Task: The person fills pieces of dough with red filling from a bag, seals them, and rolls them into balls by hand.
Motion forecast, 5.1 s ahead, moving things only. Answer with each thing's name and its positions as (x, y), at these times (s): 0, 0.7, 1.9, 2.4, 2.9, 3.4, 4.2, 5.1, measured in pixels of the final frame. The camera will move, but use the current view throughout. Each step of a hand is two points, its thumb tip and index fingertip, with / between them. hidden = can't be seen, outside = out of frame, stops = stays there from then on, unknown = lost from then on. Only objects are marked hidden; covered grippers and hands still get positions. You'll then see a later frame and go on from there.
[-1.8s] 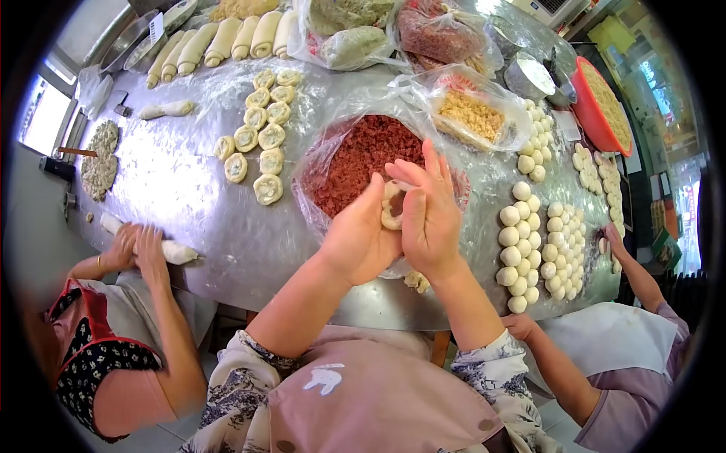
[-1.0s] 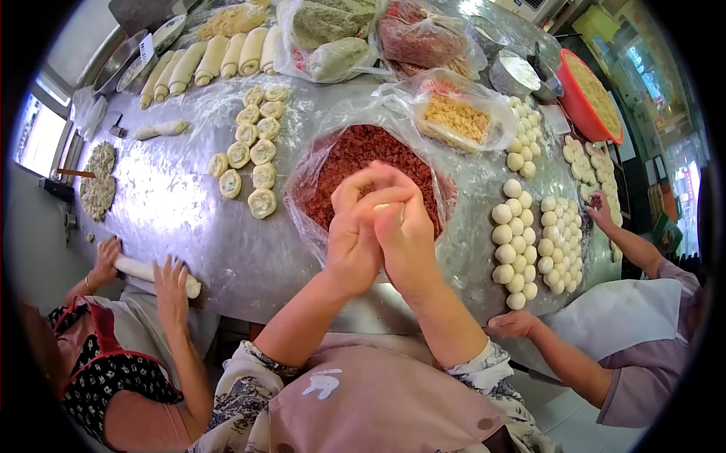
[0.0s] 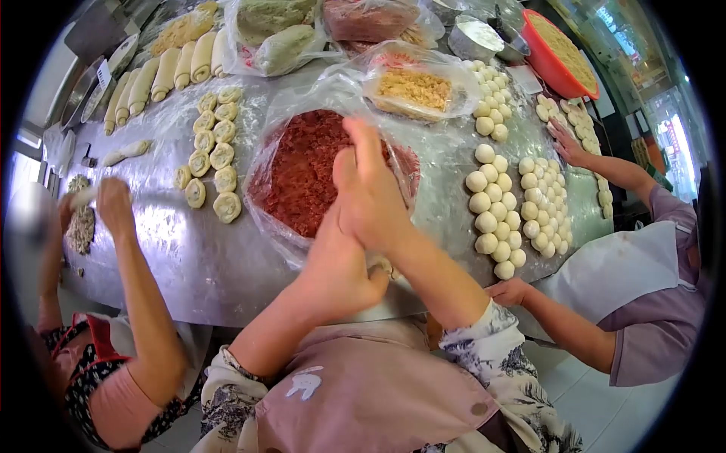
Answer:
filled dough ball: hidden hidden (309, 293) (310, 302) (312, 336) (321, 307) (472, 157) (471, 159)
left hand: (381, 256)/(381, 196) (357, 244)/(363, 230) (251, 233)/(281, 284) (285, 308)/(328, 263) (262, 323)/(327, 301) (286, 299)/(347, 284) (246, 231)/(264, 213) (232, 202)/(217, 207)
right hand: (335, 156)/(352, 121) (344, 240)/(349, 229) (421, 282)/(429, 255) (324, 295)/(311, 278) (314, 331)/(306, 302) (325, 312)/(316, 279) (467, 164)/(476, 150) (419, 141)/(424, 121)

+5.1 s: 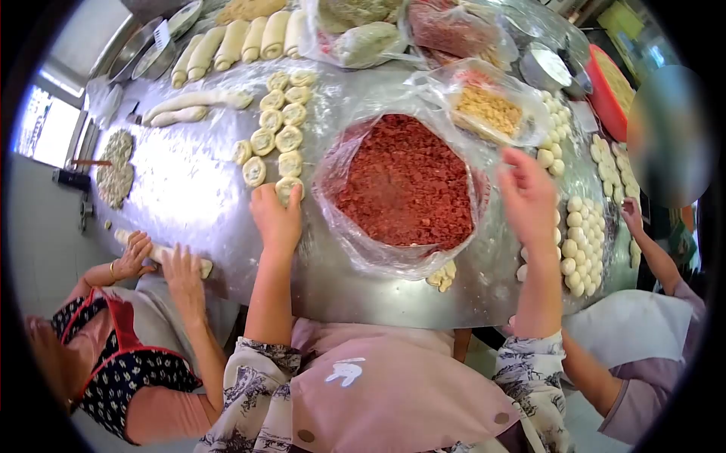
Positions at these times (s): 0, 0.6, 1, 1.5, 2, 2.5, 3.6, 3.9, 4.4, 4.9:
round dough piece: (289, 190) (311, 210) (390, 206) (382, 207) (393, 207) (383, 189) (401, 206) (413, 208) (435, 213) (413, 210)
left hand: (295, 189)/(277, 190) (304, 198)/(313, 185) (392, 191)/(399, 180) (366, 187)/(386, 179) (383, 174)/(404, 166) (381, 175)/(392, 168) (417, 205)/(422, 177) (420, 195)/(445, 185) (429, 215)/(440, 188) (383, 229)/(357, 150)
right hand: (500, 170)/(507, 151) (413, 206)/(411, 198) (408, 206)/(407, 204) (426, 199)/(425, 184) (407, 199)/(399, 175) (427, 191)/(426, 169) (393, 231)/(402, 187) (423, 200)/(420, 182) (494, 189)/(445, 152) (428, 178)/(412, 180)

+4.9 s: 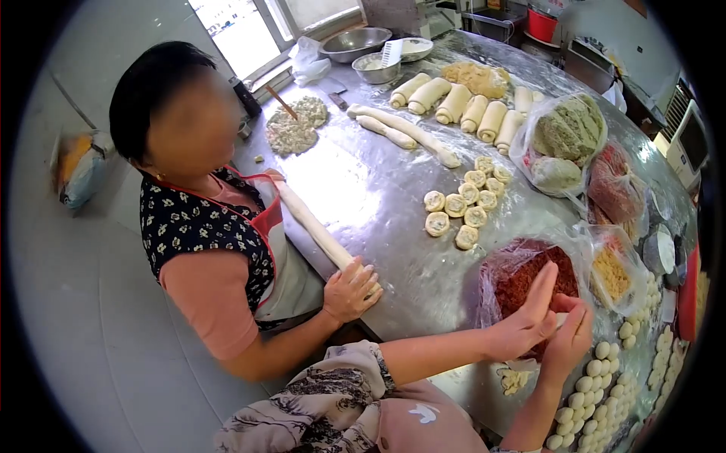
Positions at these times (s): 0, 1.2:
round dough piece: (560, 320) (543, 320)
left hand: (553, 322)/(549, 265) (536, 327)/(539, 317)
right hand: (576, 305)/(561, 301) (541, 326)/(549, 315)

